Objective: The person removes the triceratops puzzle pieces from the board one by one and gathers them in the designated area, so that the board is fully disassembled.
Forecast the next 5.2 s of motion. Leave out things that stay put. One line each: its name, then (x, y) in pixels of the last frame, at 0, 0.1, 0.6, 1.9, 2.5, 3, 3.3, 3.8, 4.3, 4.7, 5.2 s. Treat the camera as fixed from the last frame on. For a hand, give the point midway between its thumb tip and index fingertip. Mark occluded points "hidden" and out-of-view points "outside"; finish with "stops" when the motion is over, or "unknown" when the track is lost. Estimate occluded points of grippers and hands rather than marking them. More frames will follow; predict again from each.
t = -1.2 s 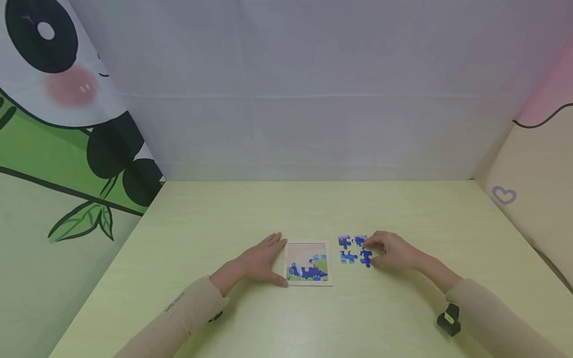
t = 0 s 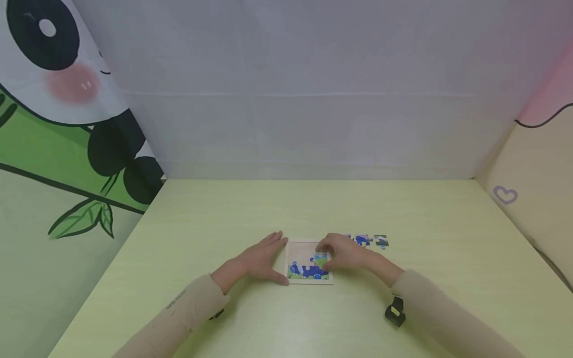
light blue and green puzzle piece: (320, 260) (319, 259) (320, 259) (330, 253) (364, 251) (386, 255) stops
right hand: (310, 259) (310, 260) (311, 262) (322, 253) (356, 249) (378, 254) (378, 257) (378, 256) (377, 256) (363, 253) (319, 257)

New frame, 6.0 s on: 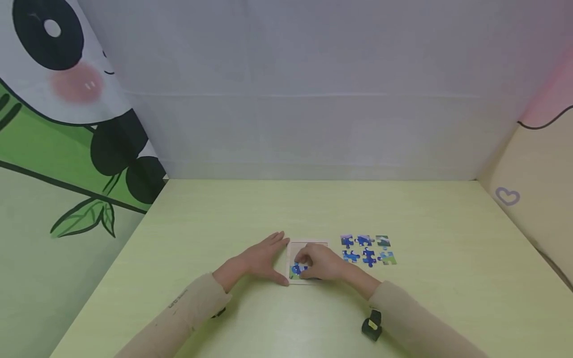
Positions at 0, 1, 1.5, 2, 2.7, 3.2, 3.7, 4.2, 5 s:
green corner puzzle piece with blue patch: (295, 271) (296, 270) (295, 270) (295, 269) (325, 264) (349, 271) (353, 274) stops
right hand: (290, 268) (290, 269) (291, 263) (290, 262) (322, 255) (343, 263) (345, 266) (345, 266) (336, 260)

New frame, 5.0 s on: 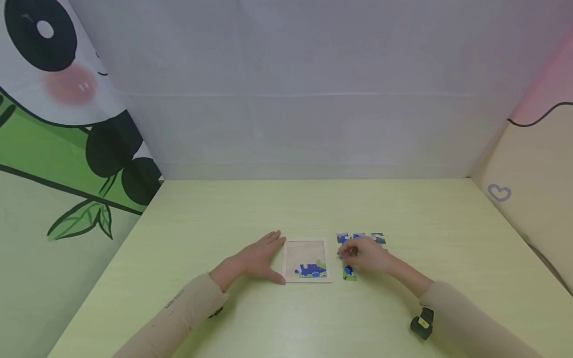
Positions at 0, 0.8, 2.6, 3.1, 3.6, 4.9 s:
dark blue edge puzzle piece: (305, 271) (305, 271) (308, 265) (307, 266) (312, 262) (371, 266)
right hand: (332, 258) (298, 257) (302, 265) (301, 263) (306, 258) (363, 261)

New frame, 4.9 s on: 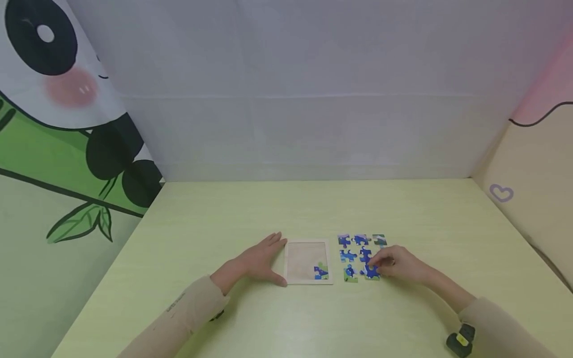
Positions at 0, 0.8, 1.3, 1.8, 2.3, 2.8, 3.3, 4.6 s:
blue and green corner puzzle piece: (321, 272) (321, 272) (321, 272) (321, 272) (321, 272) (321, 272) (320, 271) (381, 265)
right hand: (363, 268) (363, 269) (362, 268) (341, 263) (317, 267) (315, 271) (314, 268) (372, 259)

